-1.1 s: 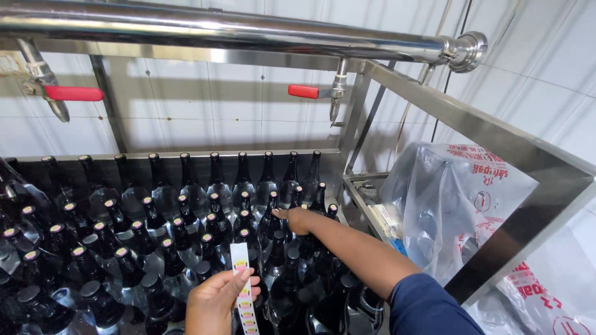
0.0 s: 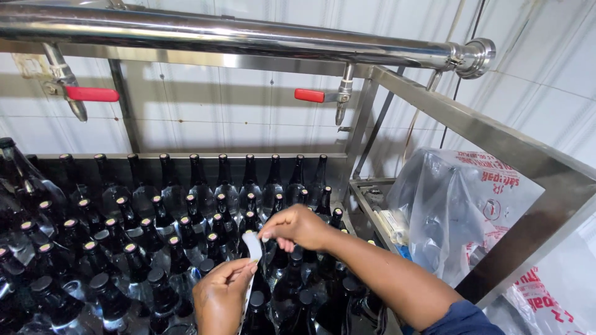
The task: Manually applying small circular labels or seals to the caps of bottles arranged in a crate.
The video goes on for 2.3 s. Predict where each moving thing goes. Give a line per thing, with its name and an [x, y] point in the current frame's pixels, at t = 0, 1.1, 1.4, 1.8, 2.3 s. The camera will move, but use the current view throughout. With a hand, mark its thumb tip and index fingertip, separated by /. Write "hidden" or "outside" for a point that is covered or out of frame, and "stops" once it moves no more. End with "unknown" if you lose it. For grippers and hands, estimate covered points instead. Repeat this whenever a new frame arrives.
white strip of round stickers: [250, 277] [245, 278] [246, 278] [243, 275] [258, 299]
small round sticker: [264, 239] [281, 232] [282, 233] [280, 233] hidden
left hand: [253, 266]/[253, 262] [247, 264]/[247, 260] [248, 266]/[248, 261] [245, 264]/[246, 265] [269, 270]/[273, 262]
right hand: [266, 232]/[261, 236] [313, 240]/[278, 232] [315, 242]/[279, 234] [316, 235]/[293, 233] [264, 265]/[261, 260]

